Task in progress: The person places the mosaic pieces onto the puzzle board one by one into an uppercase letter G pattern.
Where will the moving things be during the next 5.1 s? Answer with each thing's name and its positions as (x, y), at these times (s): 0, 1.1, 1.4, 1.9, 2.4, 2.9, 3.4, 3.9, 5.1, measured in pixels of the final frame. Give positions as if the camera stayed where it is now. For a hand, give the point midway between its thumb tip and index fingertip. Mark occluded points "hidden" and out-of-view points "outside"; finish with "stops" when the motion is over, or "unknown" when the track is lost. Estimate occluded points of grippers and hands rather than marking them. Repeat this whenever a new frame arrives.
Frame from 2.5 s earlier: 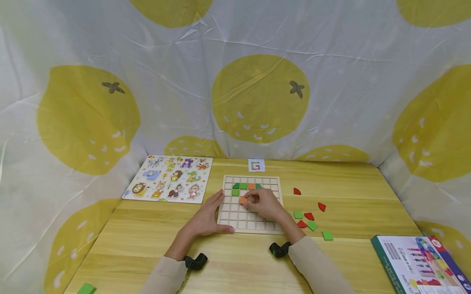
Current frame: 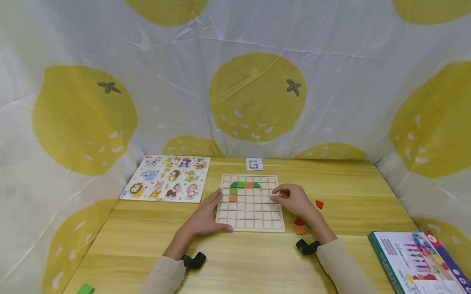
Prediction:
light green square tile: (295, 211) (295, 211) (294, 205) (294, 205) (294, 204) (290, 201) (278, 198) (263, 198) (233, 206)
right hand: (267, 198) (292, 203) (293, 203) (293, 207) (292, 206) (289, 205) (277, 202) (261, 200) (230, 208)

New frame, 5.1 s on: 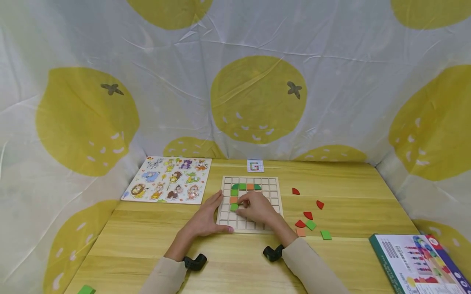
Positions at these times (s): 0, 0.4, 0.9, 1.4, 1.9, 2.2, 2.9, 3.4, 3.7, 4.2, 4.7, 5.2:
red quarter-circle tile: (308, 215) (308, 215) (308, 215) (308, 215) (308, 214) (308, 214) (307, 214) (307, 210) (308, 209) (307, 205) (296, 201) (278, 200)
right hand: (231, 209) (231, 209) (231, 209) (245, 206) (270, 205) (287, 207) (304, 212) (304, 211) (305, 213) (303, 209) (292, 206) (274, 205)

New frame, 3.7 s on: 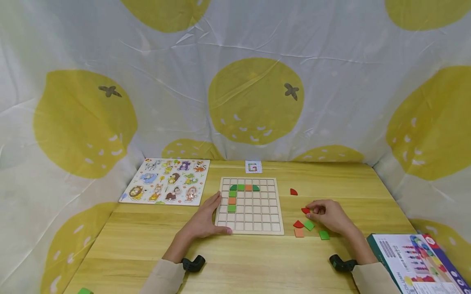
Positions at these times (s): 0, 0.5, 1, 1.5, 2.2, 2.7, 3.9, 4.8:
red quarter-circle tile: (305, 210) (304, 206) (294, 202) (275, 201) (247, 210) (234, 213) stops
right hand: (303, 213) (301, 210) (290, 207) (272, 206) (243, 213) (229, 217) (226, 219) (231, 217)

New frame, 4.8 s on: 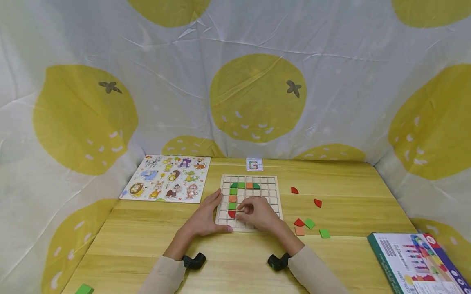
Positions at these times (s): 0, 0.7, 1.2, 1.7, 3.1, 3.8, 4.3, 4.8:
light green square tile: (310, 224) (310, 223) (310, 222) (310, 221) (282, 202) (255, 206) (246, 210) (244, 212)
right hand: (232, 215) (283, 211) (302, 222) (307, 223) (278, 206) (251, 210) (242, 213) (239, 214)

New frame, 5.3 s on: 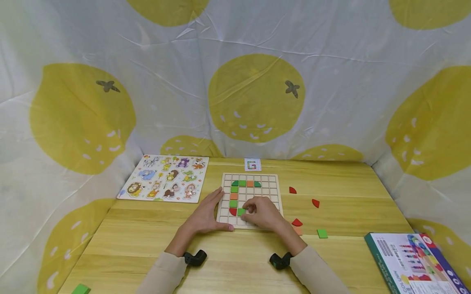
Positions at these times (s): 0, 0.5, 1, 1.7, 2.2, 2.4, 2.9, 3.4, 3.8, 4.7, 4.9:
orange square tile: (298, 230) (298, 230) (298, 230) (298, 230) (298, 230) (297, 229) (299, 221) (295, 210) (283, 206) (256, 209) (253, 211)
red quarter-circle tile: (297, 222) (297, 222) (297, 222) (297, 222) (297, 222) (298, 214) (302, 213) stops
right hand: (237, 214) (246, 212) (271, 211) (290, 217) (292, 229) (292, 227) (294, 224) (290, 214) (279, 209) (252, 212) (249, 213)

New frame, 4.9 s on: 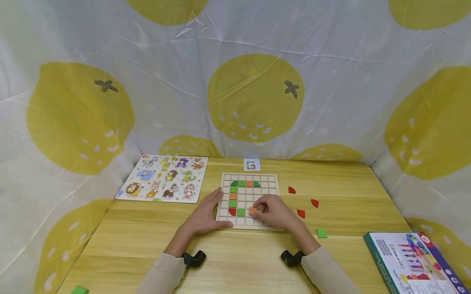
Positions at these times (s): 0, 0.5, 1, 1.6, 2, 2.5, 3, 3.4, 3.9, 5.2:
right hand: (248, 213) (246, 214) (245, 214) (252, 210) (268, 206) (283, 203) (290, 193) (287, 197) (285, 193) (279, 199)

